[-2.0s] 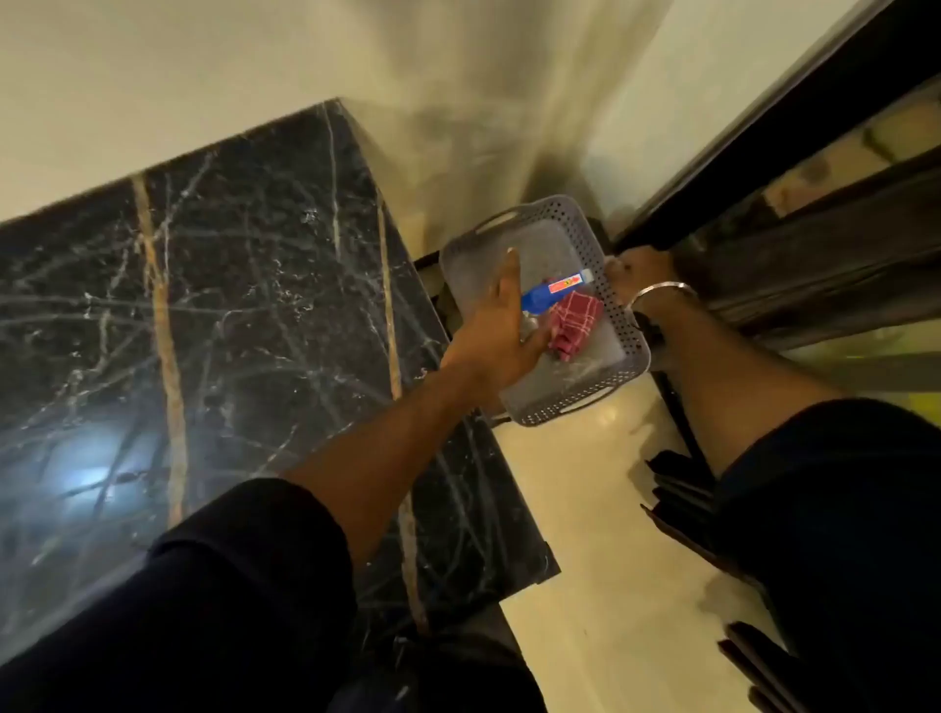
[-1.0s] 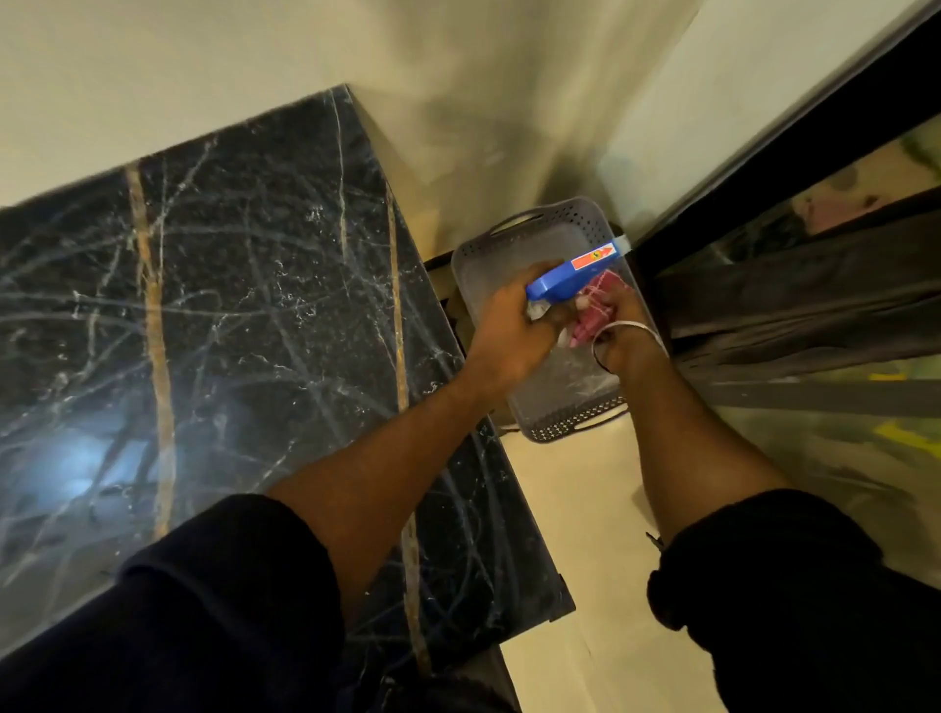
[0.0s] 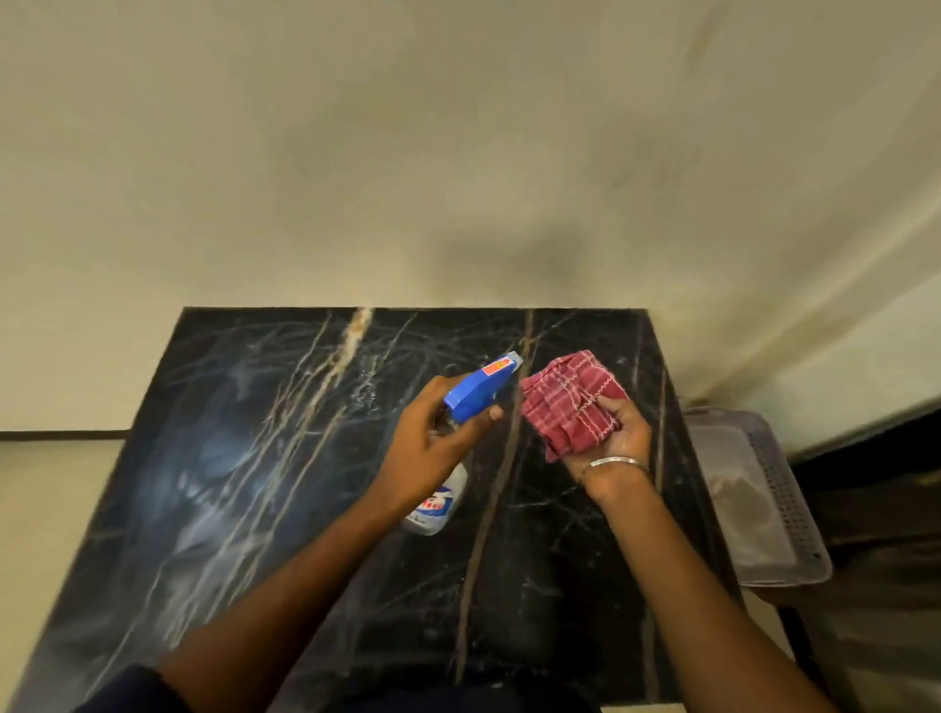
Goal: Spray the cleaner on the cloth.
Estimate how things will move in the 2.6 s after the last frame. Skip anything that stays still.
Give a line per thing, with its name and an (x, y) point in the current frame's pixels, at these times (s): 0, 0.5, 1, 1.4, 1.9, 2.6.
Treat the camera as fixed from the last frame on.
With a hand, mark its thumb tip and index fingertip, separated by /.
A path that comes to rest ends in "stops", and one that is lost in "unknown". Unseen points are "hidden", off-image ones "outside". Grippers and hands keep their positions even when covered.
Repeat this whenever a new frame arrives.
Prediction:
Colin spray bottle with blue nozzle: (453, 448) (188, 551) (186, 537) (211, 563) (238, 590) (188, 534)
red checked cloth: (570, 401) (306, 443) (291, 438) (345, 442) (358, 461) (295, 434)
left hand: (493, 415)/(489, 395) (278, 455)/(279, 432) (262, 427)/(272, 409) (300, 447)/(304, 439) (331, 452)/(310, 482) (291, 412)/(262, 448)
right hand: (596, 386)/(576, 377) (414, 406)/(387, 400) (337, 420)/(358, 405) (375, 416)/(386, 408) (386, 457)/(378, 429) (355, 437)/(352, 413)

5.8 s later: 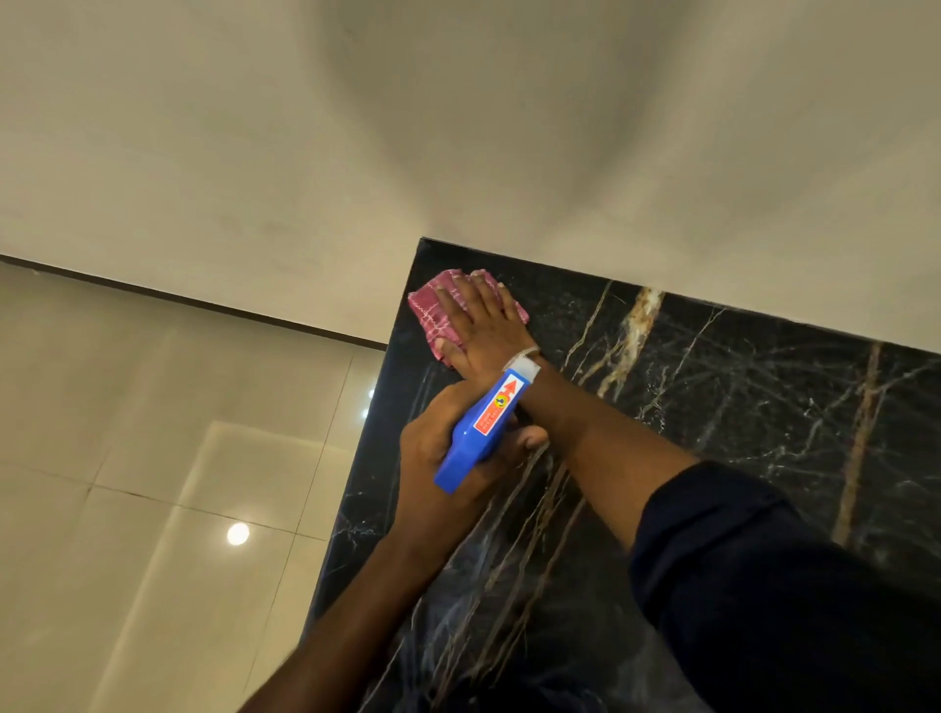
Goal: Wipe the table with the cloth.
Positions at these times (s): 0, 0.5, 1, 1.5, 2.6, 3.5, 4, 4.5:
Colin spray bottle with blue nozzle: (473, 448) (445, 452) (367, 532) (355, 543) (328, 571) (326, 585) (305, 613) (325, 634)
red checked cloth: (462, 309) (560, 338) (475, 335) (482, 341) (475, 400) (499, 427) (405, 412) (548, 461)
left hand: (526, 419)/(509, 392) (483, 407)/(468, 398) (406, 409)/(398, 427) (402, 418)/(391, 444) (386, 437)/(371, 460) (387, 454)/(372, 479) (363, 473)/(347, 495) (394, 496)/(378, 511)
right hand: (442, 348)/(446, 286) (527, 361)/(545, 308) (450, 368)/(459, 311) (447, 364)/(471, 309) (447, 433)/(460, 376) (469, 460)/(482, 402) (372, 451)/(377, 389) (506, 480)/(530, 427)

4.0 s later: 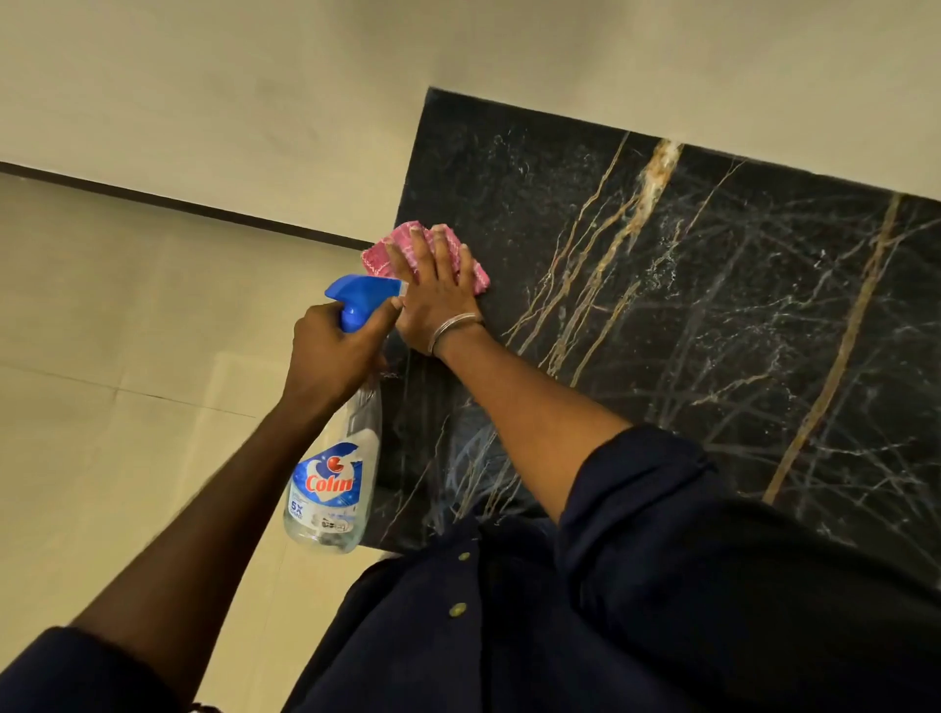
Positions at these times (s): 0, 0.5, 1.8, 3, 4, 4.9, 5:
Colin spray bottle with blue nozzle: (346, 419) (365, 432) (320, 467) (332, 493) (357, 507) (348, 541) (349, 540)
red checked cloth: (423, 263) (563, 307) (427, 305) (498, 377) (531, 387) (473, 390) (485, 397)
left hand: (391, 294)/(375, 325) (422, 312)/(405, 336) (375, 340)/(353, 369) (388, 370)/(369, 394) (423, 389)/(401, 406) (407, 416)/(385, 443) (410, 415)/(389, 444)
right hand: (394, 301)/(395, 241) (523, 326)/(546, 277) (394, 346)/(389, 285) (479, 417)/(474, 360) (507, 426)/(510, 367) (453, 432)/(443, 374) (466, 439)/(457, 381)

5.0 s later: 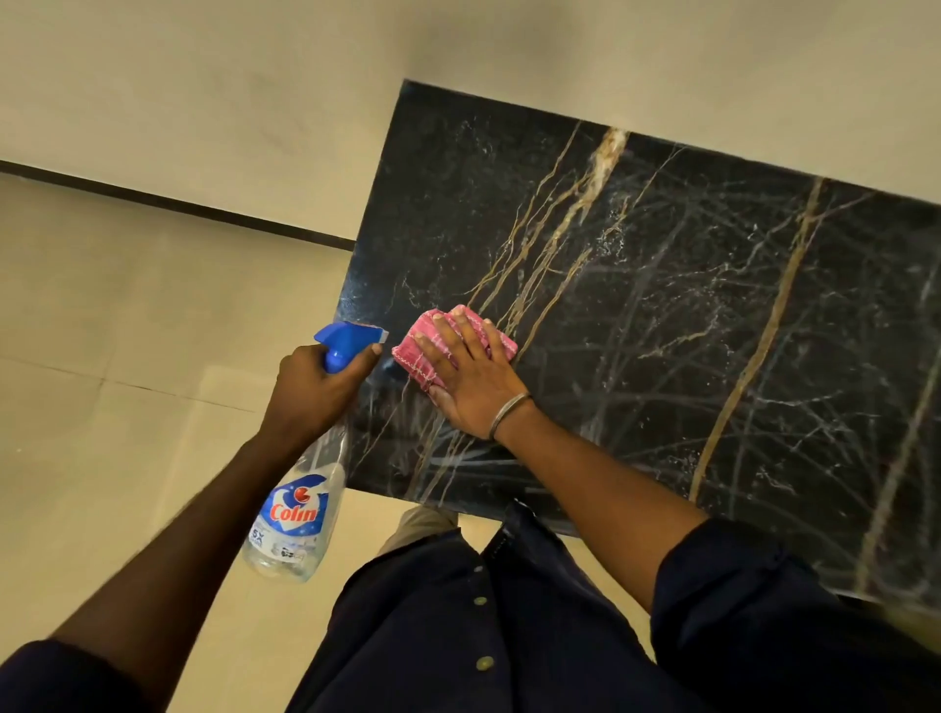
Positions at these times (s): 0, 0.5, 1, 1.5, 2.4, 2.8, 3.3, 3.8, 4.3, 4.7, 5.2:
Colin spray bottle with blue nozzle: (315, 454) (295, 486) (325, 504) (310, 531) (352, 541) (365, 510) (368, 408) (362, 374) (389, 348) (387, 329) (425, 301)
red checked cloth: (450, 345) (378, 331) (440, 373) (390, 400) (437, 454) (415, 439) (541, 385) (460, 327) (594, 328) (495, 278) (642, 290)
left hand: (373, 341)/(355, 374) (335, 362)/(319, 394) (349, 377)/(339, 409) (326, 400)/(318, 435) (367, 416)/(355, 450) (391, 383)/(373, 413) (432, 303)/(412, 318) (443, 282)/(418, 292) (475, 264)/(453, 278) (469, 238)/(447, 252) (505, 219)/(485, 235)
right hand: (431, 384)/(423, 331) (357, 373)/(342, 319) (434, 416)/(414, 367) (394, 443)/(358, 399) (445, 502)/(403, 460) (408, 490)/(375, 445) (520, 422)/(516, 369) (422, 365)/(424, 317) (561, 340)/(586, 302) (447, 296)/(464, 258) (606, 289)/(645, 261)

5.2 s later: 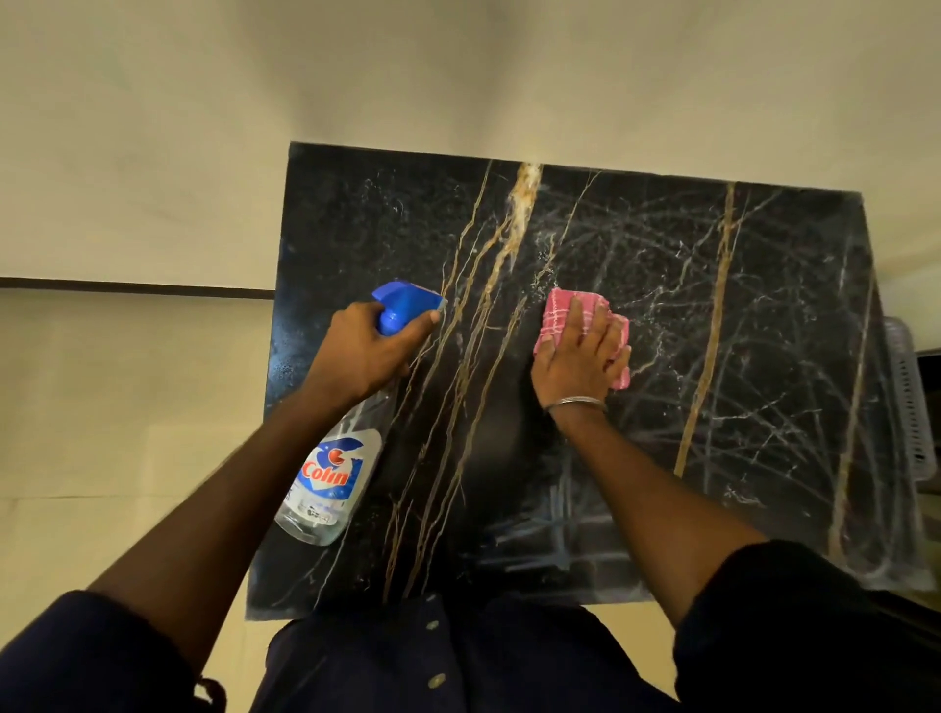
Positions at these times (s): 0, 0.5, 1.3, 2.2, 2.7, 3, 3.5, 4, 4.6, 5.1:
Colin spray bottle with blue nozzle: (356, 420) (327, 407) (370, 507) (401, 491) (394, 426) (398, 388) (380, 288) (366, 337) (376, 342) (372, 352)
red checked cloth: (584, 337) (419, 281) (534, 379) (551, 377) (532, 328) (530, 316) (544, 289) (463, 247) (534, 227) (612, 209)
left hand: (427, 312)/(408, 332) (397, 282)/(377, 306) (482, 372)/(439, 407) (513, 373)/(459, 389) (465, 310)/(441, 328) (464, 282)/(442, 294) (409, 214)/(398, 210) (407, 235)/(392, 245) (426, 230)/(408, 250) (416, 237)/(403, 260)
right hand: (548, 342)/(581, 304) (430, 273)/(430, 265) (581, 367)/(538, 348) (600, 366)/(556, 352) (540, 322)/(559, 279) (485, 323)/(513, 274) (510, 293)/(520, 251) (421, 259)/(430, 212) (499, 219)/(526, 182) (579, 201)/(601, 167)

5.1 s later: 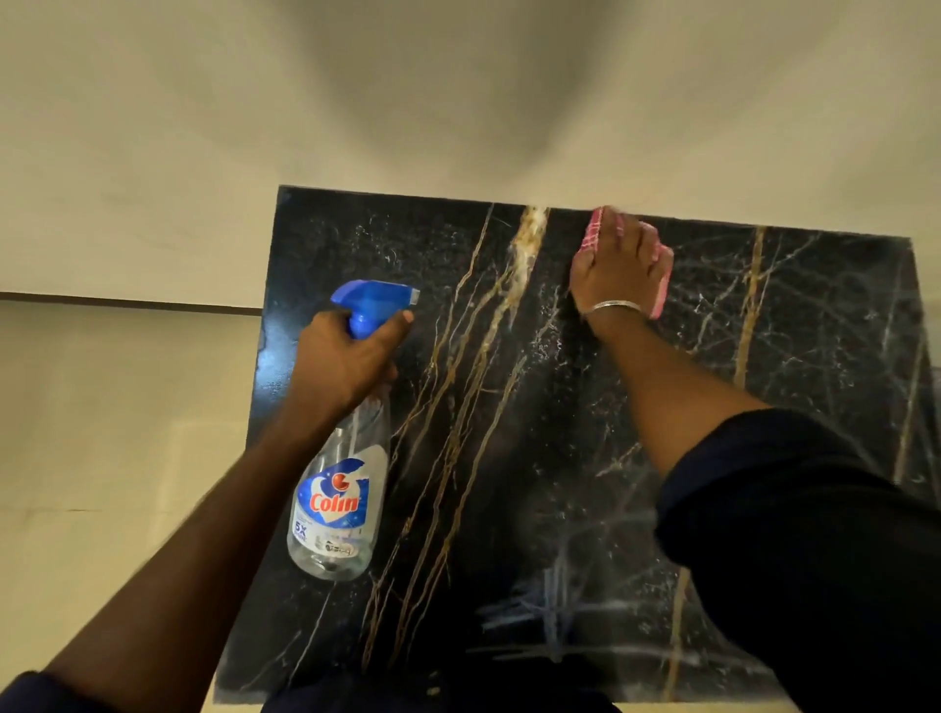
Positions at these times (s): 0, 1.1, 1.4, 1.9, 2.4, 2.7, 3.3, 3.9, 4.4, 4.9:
Colin spray bottle with blue nozzle: (348, 438) (364, 516) (373, 523) (365, 538) (353, 574) (344, 571) (330, 586) (349, 585) (356, 595) (343, 600)
red checked cloth: (626, 262) (546, 343) (644, 345) (598, 373) (519, 392) (630, 402) (645, 426) (581, 455) (512, 477) (595, 499)
left hand: (401, 312)/(387, 333) (427, 384)/(412, 393) (440, 395)/(419, 400) (437, 412)/(412, 413) (441, 447)/(415, 453) (434, 446)/(408, 456) (424, 455)/(396, 472) (447, 468)/(419, 476) (461, 484)/(433, 480) (445, 494)/(417, 479)
right hand: (590, 253)/(616, 215) (548, 380)/(546, 324) (617, 378)/(654, 329) (598, 402)/(605, 357) (511, 421)/(517, 372) (617, 428)/(638, 390) (640, 441)/(657, 413) (581, 467)/(593, 426) (508, 489)/(525, 447) (593, 510)/(611, 481)

